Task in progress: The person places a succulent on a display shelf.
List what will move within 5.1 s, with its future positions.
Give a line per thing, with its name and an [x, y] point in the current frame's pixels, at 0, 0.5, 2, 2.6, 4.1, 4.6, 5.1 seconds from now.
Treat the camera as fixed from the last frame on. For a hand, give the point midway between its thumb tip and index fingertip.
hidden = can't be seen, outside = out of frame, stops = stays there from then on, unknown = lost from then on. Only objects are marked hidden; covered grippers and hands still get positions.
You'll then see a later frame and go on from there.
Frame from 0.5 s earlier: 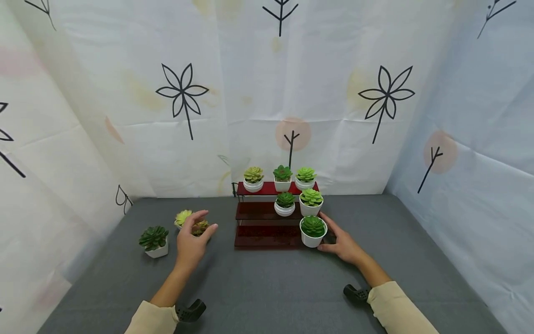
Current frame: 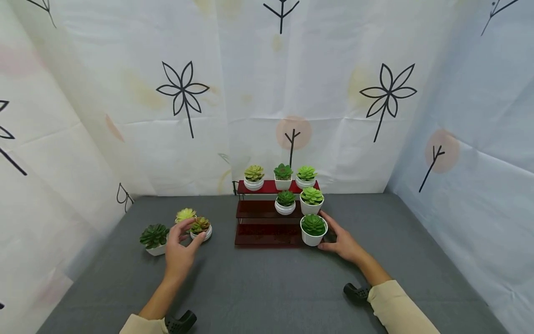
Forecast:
reddish-green succulent in round white pot: [200, 229] [200, 229] [201, 229] [203, 228] [223, 214] [235, 210] [244, 206]
left hand: [197, 227] [192, 229] [195, 231] [199, 230] [219, 216] [231, 211] [241, 207]

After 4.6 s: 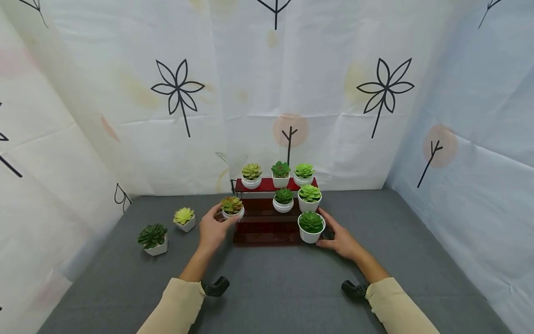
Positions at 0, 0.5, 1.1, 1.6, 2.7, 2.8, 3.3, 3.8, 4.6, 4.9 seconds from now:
reddish-green succulent in round white pot: [233, 209] [241, 205] [247, 204] [250, 202] stops
left hand: [229, 210] [239, 206] [244, 204] [246, 203] [238, 209] [236, 211] [215, 214] [198, 211] [185, 209] [185, 208]

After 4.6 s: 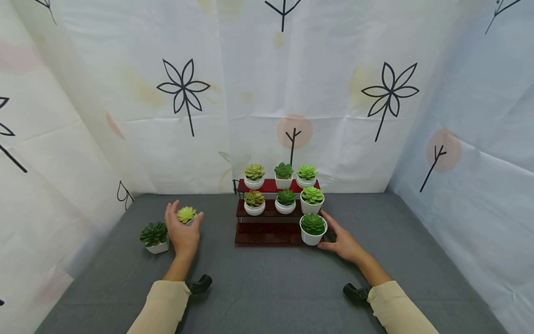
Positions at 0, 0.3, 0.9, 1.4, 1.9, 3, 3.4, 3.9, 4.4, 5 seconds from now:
yellow-green succulent in angular white pot: [187, 218] [187, 218] [189, 217] [192, 217] [196, 217] [200, 220] [201, 223] [207, 227] [213, 228] [229, 229]
left hand: [187, 207] [188, 207] [188, 208] [187, 211] [190, 215] [194, 224] [195, 227] [200, 229] [207, 229] [223, 230]

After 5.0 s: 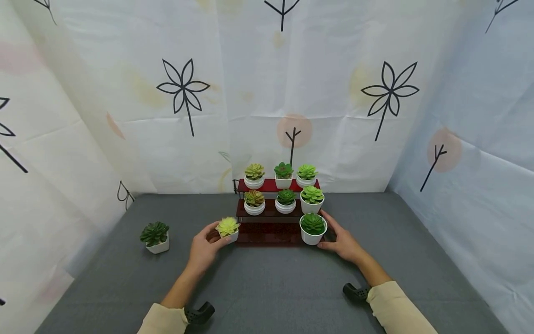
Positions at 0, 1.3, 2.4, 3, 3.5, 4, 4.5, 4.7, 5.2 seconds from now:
yellow-green succulent in angular white pot: [229, 229] [254, 230] [274, 228] [280, 227] stops
left hand: [223, 230] [247, 232] [268, 229] [275, 229] [278, 229] [277, 229] [272, 231] [268, 232] [253, 232]

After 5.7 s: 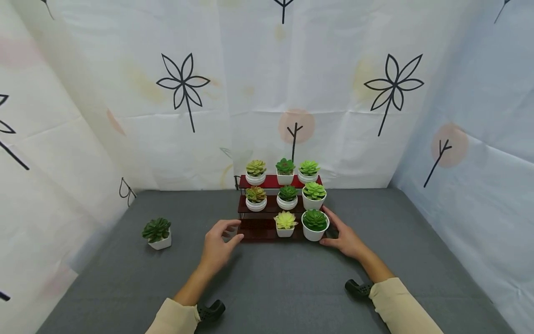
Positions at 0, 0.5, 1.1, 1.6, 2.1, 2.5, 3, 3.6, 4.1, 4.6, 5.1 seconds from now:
left hand: [240, 230] [223, 231] [181, 218] [161, 215] [142, 217] [136, 222] [141, 226] [148, 233] [154, 239] [153, 241] [157, 235]

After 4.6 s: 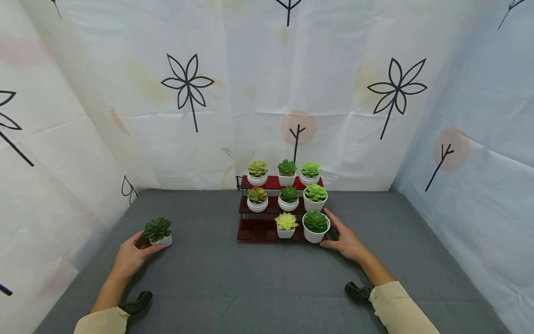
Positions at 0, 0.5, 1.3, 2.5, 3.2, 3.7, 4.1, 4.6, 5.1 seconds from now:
dark green succulent in square white pot: [159, 232] [165, 228] [186, 227] [225, 229] [238, 227] [244, 226] [248, 226] [252, 225] [253, 224]
left hand: [155, 239] [158, 234] [177, 232] [217, 234] [231, 231] [237, 231] [240, 229] [245, 227] [247, 227]

